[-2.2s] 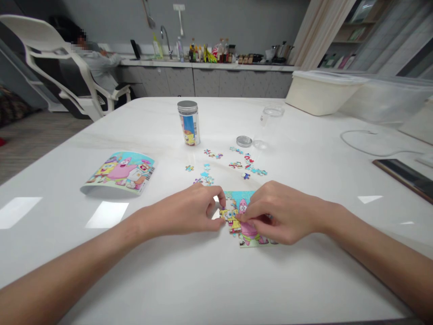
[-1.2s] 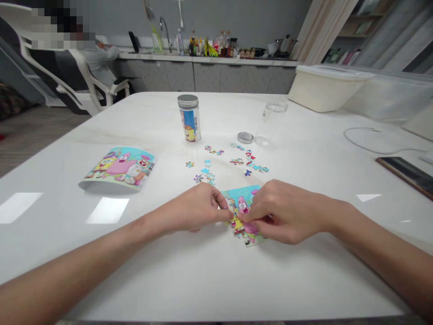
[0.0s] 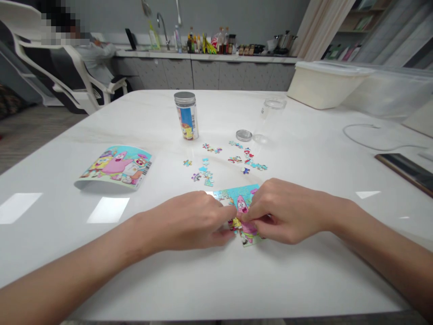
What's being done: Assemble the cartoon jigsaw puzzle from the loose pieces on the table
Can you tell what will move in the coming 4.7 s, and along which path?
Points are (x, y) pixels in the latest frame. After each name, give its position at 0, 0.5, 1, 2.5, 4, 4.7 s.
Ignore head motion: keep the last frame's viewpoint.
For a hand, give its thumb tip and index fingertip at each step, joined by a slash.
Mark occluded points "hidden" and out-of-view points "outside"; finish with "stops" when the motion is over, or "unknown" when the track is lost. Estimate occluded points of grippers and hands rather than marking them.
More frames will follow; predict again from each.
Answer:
partly assembled cartoon jigsaw puzzle: (246, 213) (248, 214) (247, 215) (255, 218) stops
puzzle piece with SpongeBob's eye: hidden (212, 209) hidden (207, 199) (227, 196) (229, 198)
puzzle piece with SpongeBob's mouth and body: (237, 227) hidden hidden (209, 216) stops
left hand: (225, 229)/(222, 229) (215, 209)/(209, 220) (223, 217)/(218, 219) (198, 202)/(206, 201) (223, 196)/(231, 194) (227, 199)/(226, 196)
right hand: (256, 224)/(265, 234) (256, 225)/(262, 235) (255, 224)/(266, 235) (234, 193)/(234, 202) (229, 204)/(237, 207) (233, 200)/(236, 204)

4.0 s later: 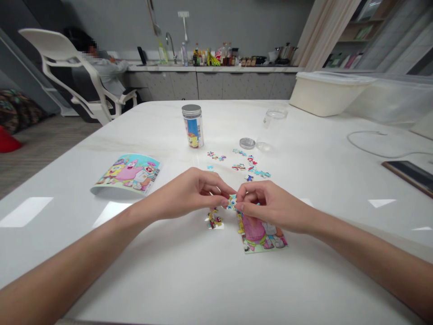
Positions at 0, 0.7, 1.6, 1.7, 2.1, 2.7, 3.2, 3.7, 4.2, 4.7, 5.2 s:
puzzle piece with SpongeBob's eye: (232, 202) (234, 204) (235, 201) (236, 203) (234, 204) (238, 206) (234, 208) (234, 214) (235, 216) (235, 219) (231, 219)
left hand: (228, 203)/(236, 201) (232, 206)/(230, 203) (237, 212)/(233, 215) (239, 215)/(234, 215) (242, 221)/(235, 221) (246, 223)/(236, 223) (241, 208)/(231, 209) (232, 214)/(234, 217) (231, 214)/(233, 219) (227, 228)/(234, 237) (227, 225)/(235, 227)
right hand: (233, 210)/(241, 213) (237, 207)/(241, 211) (237, 209)/(245, 211) (239, 210)/(246, 213) (236, 200)/(241, 207) (235, 197)/(237, 206) (237, 207)/(237, 206) (251, 214)/(252, 220) (256, 230)/(257, 234) stops

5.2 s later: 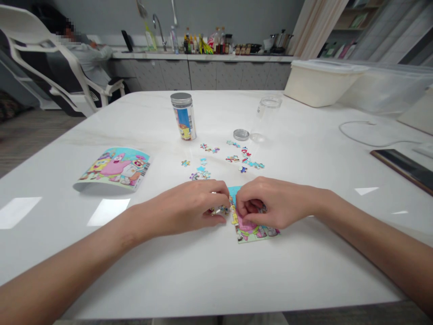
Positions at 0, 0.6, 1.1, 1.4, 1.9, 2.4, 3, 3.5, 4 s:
puzzle piece with SpongeBob's mouth and body: (205, 215) (205, 215) (205, 215) hidden hidden hidden (206, 209) (206, 209) (214, 213)
left hand: (220, 216)/(228, 218) (220, 217)/(225, 211) (223, 218)/(225, 210) (225, 214)/(229, 211) (220, 217)/(227, 226) (217, 219)/(226, 226) (201, 210)/(205, 208) (201, 210)/(208, 204) (217, 221)/(217, 211)

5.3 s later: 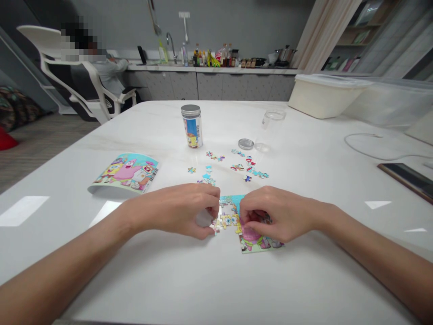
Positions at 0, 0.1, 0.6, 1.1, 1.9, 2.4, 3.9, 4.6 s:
puzzle piece with SpongeBob's mouth and body: (218, 224) (218, 224) (233, 228) stops
left hand: (211, 230)/(214, 225) (210, 230)/(213, 225) (224, 228)/(228, 228) (228, 237)/(225, 247) (227, 276)/(239, 253) (228, 280)/(242, 256) (231, 278)/(241, 249) (233, 280)/(243, 246)
right hand: (252, 226)/(253, 231) (252, 225)/(253, 231) (253, 224)/(253, 229) (253, 226)/(255, 229) (246, 222)/(250, 226) (258, 219)/(236, 220) (248, 240)/(231, 236) (254, 224)/(241, 227)

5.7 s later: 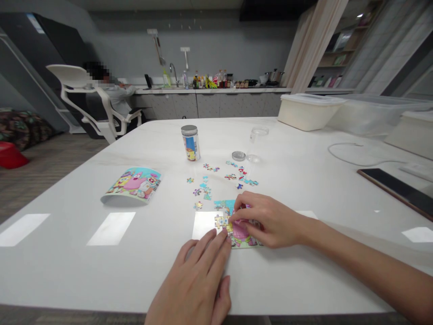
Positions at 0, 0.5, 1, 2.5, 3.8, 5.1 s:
yellow and blue puzzle piece: (198, 205) (198, 205) (198, 205) (198, 205) (214, 219) (218, 231)
left hand: (221, 274)/(234, 242) (220, 274)/(233, 243) (221, 272)/(228, 236) (194, 205)/(195, 200) (208, 218)/(217, 219) (215, 235)/(222, 238)
right hand: (243, 223)/(233, 228) (244, 225)/(235, 232) (242, 221)/(232, 222) (244, 206)/(236, 208) (245, 207)/(238, 209) (244, 238)/(229, 242)

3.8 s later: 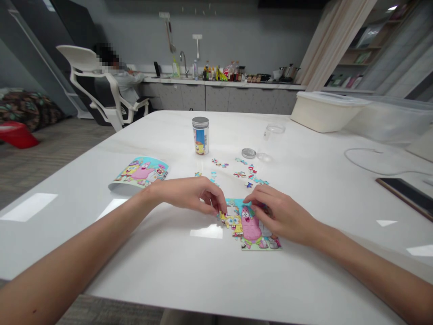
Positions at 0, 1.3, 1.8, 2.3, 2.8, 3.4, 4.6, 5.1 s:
yellow and blue puzzle piece: (223, 217) (227, 229) stops
left hand: (217, 215)/(226, 217) (223, 233)/(230, 236) (219, 235)/(224, 238) (221, 235)/(228, 237) (221, 235)/(223, 243) (222, 235)/(228, 244) (215, 207)/(222, 209) (217, 193)/(224, 186)
right hand: (255, 207)/(247, 208) (253, 238)/(237, 241) (253, 239)/(241, 245) (253, 239)/(242, 246) (252, 240)/(241, 246) (252, 239)/(240, 244) (254, 213)/(242, 211) (254, 185)/(247, 176)

